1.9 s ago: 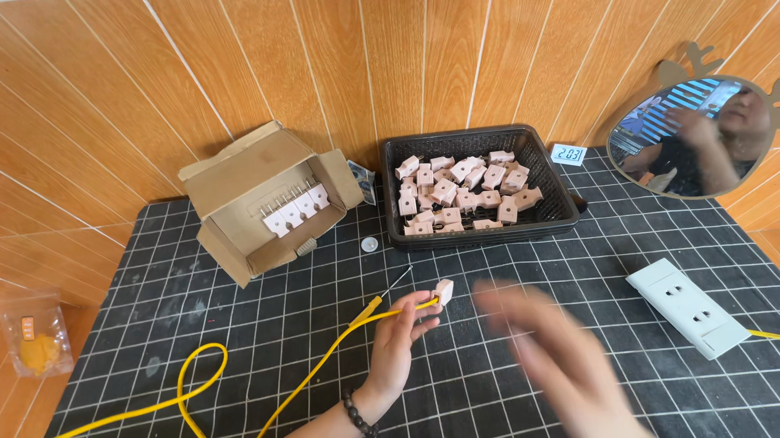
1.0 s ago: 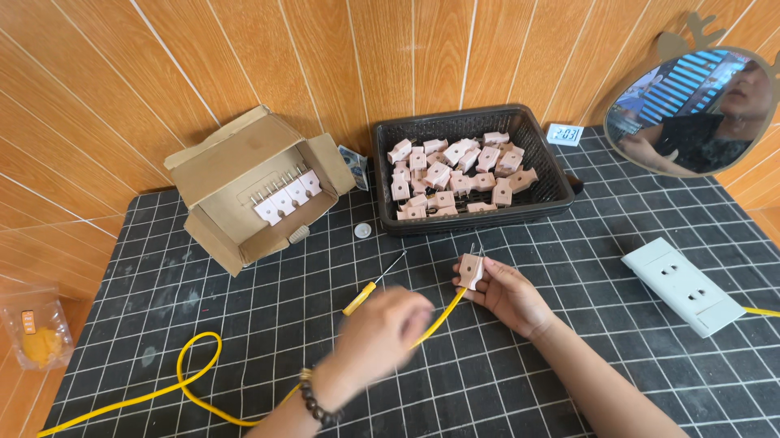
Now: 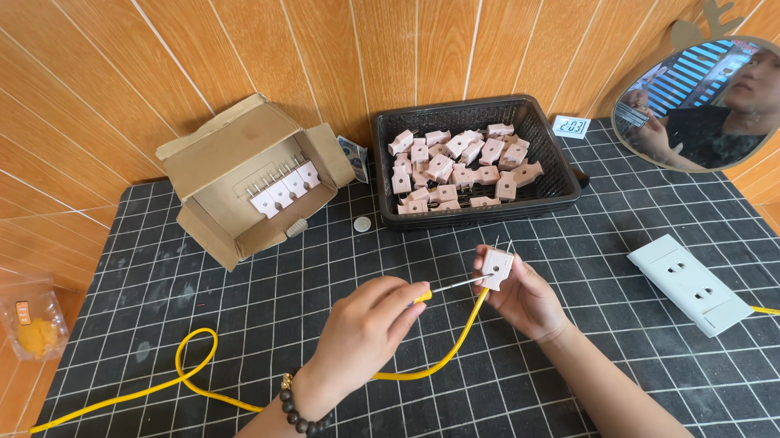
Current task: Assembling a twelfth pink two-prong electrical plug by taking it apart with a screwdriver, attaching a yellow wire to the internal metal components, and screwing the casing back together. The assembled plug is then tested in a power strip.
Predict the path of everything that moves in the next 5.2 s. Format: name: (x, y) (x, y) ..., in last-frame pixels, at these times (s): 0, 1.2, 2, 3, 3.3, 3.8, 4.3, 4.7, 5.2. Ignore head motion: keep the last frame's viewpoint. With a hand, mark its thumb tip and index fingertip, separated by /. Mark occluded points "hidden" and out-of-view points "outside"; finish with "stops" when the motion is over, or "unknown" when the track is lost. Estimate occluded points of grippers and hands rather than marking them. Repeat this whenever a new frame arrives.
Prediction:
yellow cable: (241, 405) (235, 415) (228, 413) stops
yellow-handled screwdriver: (424, 296) (429, 294) (418, 283) stops
pink plug casing half: (495, 269) (479, 275) stops
pink plug casing half: (501, 270) (486, 276) stops
left hand: (421, 306)/(425, 289) (420, 308)/(431, 296) (417, 298)/(425, 271) (410, 289)/(413, 261) (411, 284)/(415, 271) (408, 285)/(410, 262) (406, 281)/(412, 270) (415, 291)/(416, 269) (408, 284)/(412, 275)
right hand: (514, 257)/(477, 250) (494, 273)/(474, 259) (488, 269)/(476, 258) (479, 266)/(472, 254) (478, 268)/(469, 256) (479, 266)/(471, 256) (478, 266)/(470, 257) (475, 267)/(469, 259) (473, 269)/(469, 264)

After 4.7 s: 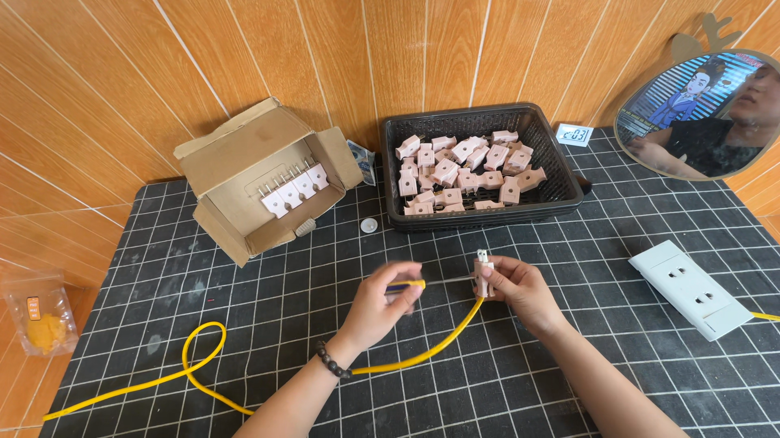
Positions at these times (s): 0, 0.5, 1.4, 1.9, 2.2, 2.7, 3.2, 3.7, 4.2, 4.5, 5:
yellow-handled screwdriver: (419, 283) (419, 285) (411, 281) (413, 279) (421, 289) (440, 337) (445, 346) stops
pink plug casing half: (479, 277) (478, 279) (477, 280) (465, 280) (465, 280) (465, 280) (465, 281) (510, 251) (510, 254) (526, 250) (526, 250)
pink plug casing half: (487, 277) (487, 279) (491, 280) (511, 273) (532, 254) (538, 259) (538, 259) (538, 259) (537, 259) (537, 259) (539, 246)
left hand: (420, 290)/(422, 269) (414, 283)/(417, 275) (407, 275)/(410, 275) (409, 279)/(414, 272) (424, 297)/(425, 284) (441, 343)/(441, 340) (450, 357)/(443, 348) stops
right hand: (479, 268)/(473, 261) (477, 270)/(473, 266) (480, 267)/(480, 267) (489, 271)/(490, 265) (519, 257)/(526, 239) (480, 280)/(481, 255) (460, 303)/(456, 264) (500, 271)/(505, 234) (503, 272)/(501, 234) (522, 270)/(521, 229) (532, 254)/(543, 237)

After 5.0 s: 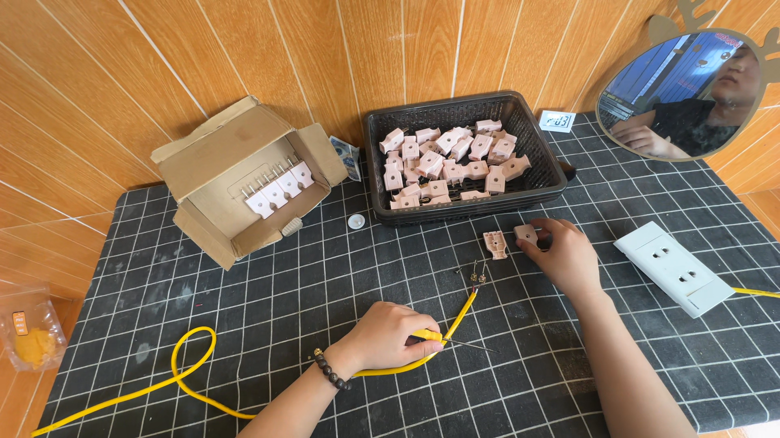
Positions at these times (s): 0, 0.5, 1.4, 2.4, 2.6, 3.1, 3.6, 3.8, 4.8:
yellow-handled screwdriver: (436, 337) (437, 337) (437, 338) (437, 339) (437, 340) (437, 339) (436, 339) (435, 336) (415, 284)
metal plug prong: (483, 275) (483, 275) (483, 275) (483, 275) (483, 275) (483, 275) (476, 267) (475, 254) (475, 256)
metal plug prong: (474, 274) (474, 274) (474, 274) (474, 274) (474, 274) (474, 274) (469, 271) (464, 262) (464, 259)
left hand: (440, 345)/(435, 342) (440, 344)/(433, 342) (440, 350)/(436, 340) (441, 349)/(437, 343) (441, 349)/(437, 343) (443, 357)/(437, 341) (433, 346)/(427, 342) (432, 341)/(428, 337) (416, 294)/(417, 277)
right hand: (521, 243)/(531, 225) (482, 260)/(480, 243) (455, 270)/(458, 269) (484, 250)/(492, 244) (486, 245)/(491, 243) (492, 242)/(493, 235) (469, 263)/(470, 258) (471, 265)/(468, 247) (479, 254)/(472, 248)

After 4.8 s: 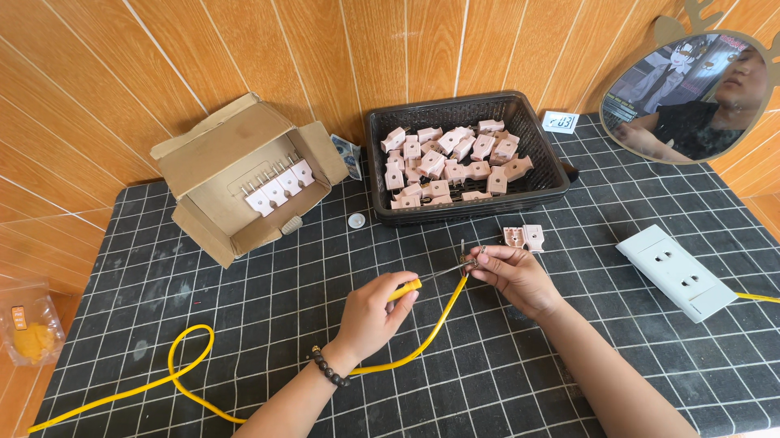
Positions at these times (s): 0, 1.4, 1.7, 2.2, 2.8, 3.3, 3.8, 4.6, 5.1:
yellow-handled screwdriver: (414, 285) (413, 289) (411, 291) (411, 288) (435, 342) (431, 337) (431, 335) (434, 340) (428, 317)
left hand: (415, 294)/(417, 277) (408, 299)/(415, 279) (408, 295)/(413, 282) (411, 294)/(418, 281) (450, 351)/(432, 344) (444, 341)/(432, 336) (443, 341)/(429, 336) (445, 344)/(433, 339) (436, 325)/(438, 311)
right hand: (480, 255)/(472, 249) (478, 266)/(472, 261) (477, 267)/(470, 262) (478, 266)/(471, 258) (480, 264)/(476, 257) (481, 261)/(475, 255) (475, 263)/(472, 258) (475, 263)/(466, 254) (478, 268)/(466, 266)

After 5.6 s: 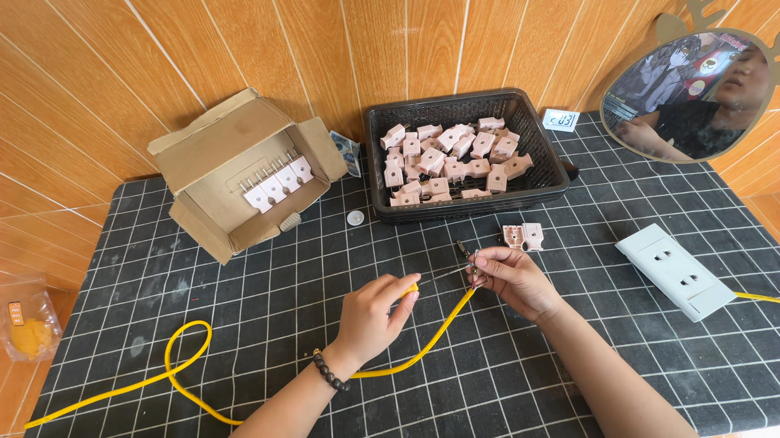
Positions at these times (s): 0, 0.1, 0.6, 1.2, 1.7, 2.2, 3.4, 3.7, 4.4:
yellow-handled screwdriver: (412, 288) (412, 289) (411, 287) (414, 291) (415, 288) (414, 289) (451, 331) (456, 349) (421, 336)
metal plug prong: (473, 265) (473, 265) (475, 260) (476, 258) (478, 257) (476, 259) (475, 264) (481, 252) (448, 312)
left hand: (414, 293)/(419, 279) (414, 293)/(418, 280) (409, 292)/(417, 275) (416, 299)/(417, 281) (413, 296)/(418, 281) (404, 288)/(414, 284) (432, 337)/(451, 327) (436, 350)/(456, 346) (416, 315)/(444, 306)
right hand: (479, 262)/(470, 259) (481, 262)/(473, 258) (475, 261)/(471, 261) (479, 261)/(475, 256) (481, 260)/(477, 256) (479, 263)/(475, 258) (481, 261)/(473, 263) (485, 251)/(481, 249) (451, 314)/(445, 310)

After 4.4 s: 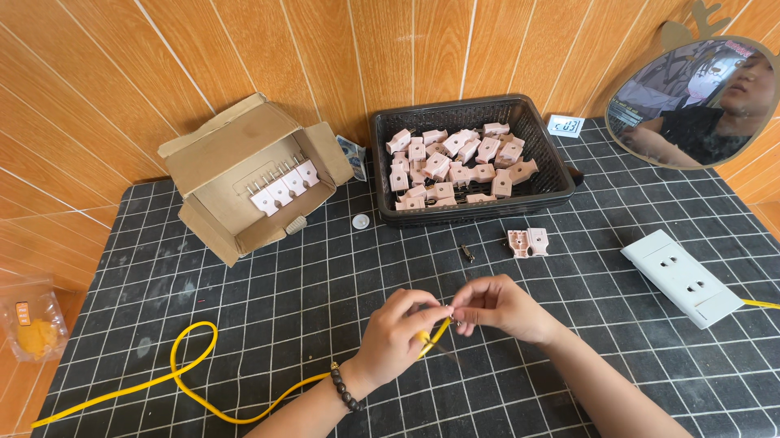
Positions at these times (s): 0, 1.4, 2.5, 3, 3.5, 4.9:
pink plug casing half: (537, 241) (512, 237) (498, 243) (466, 277) (464, 283) (451, 317)
left hand: (420, 319)/(448, 310) (440, 321)/(444, 319) (440, 320)/(442, 319) (439, 317)/(441, 316) (433, 314)/(437, 310) (430, 311)/(435, 307)
right hand: (455, 318)/(449, 314) (513, 253)/(518, 217) (515, 258)/(505, 228) (477, 286)/(459, 253) (465, 295)/(450, 287) (448, 324)/(433, 320)

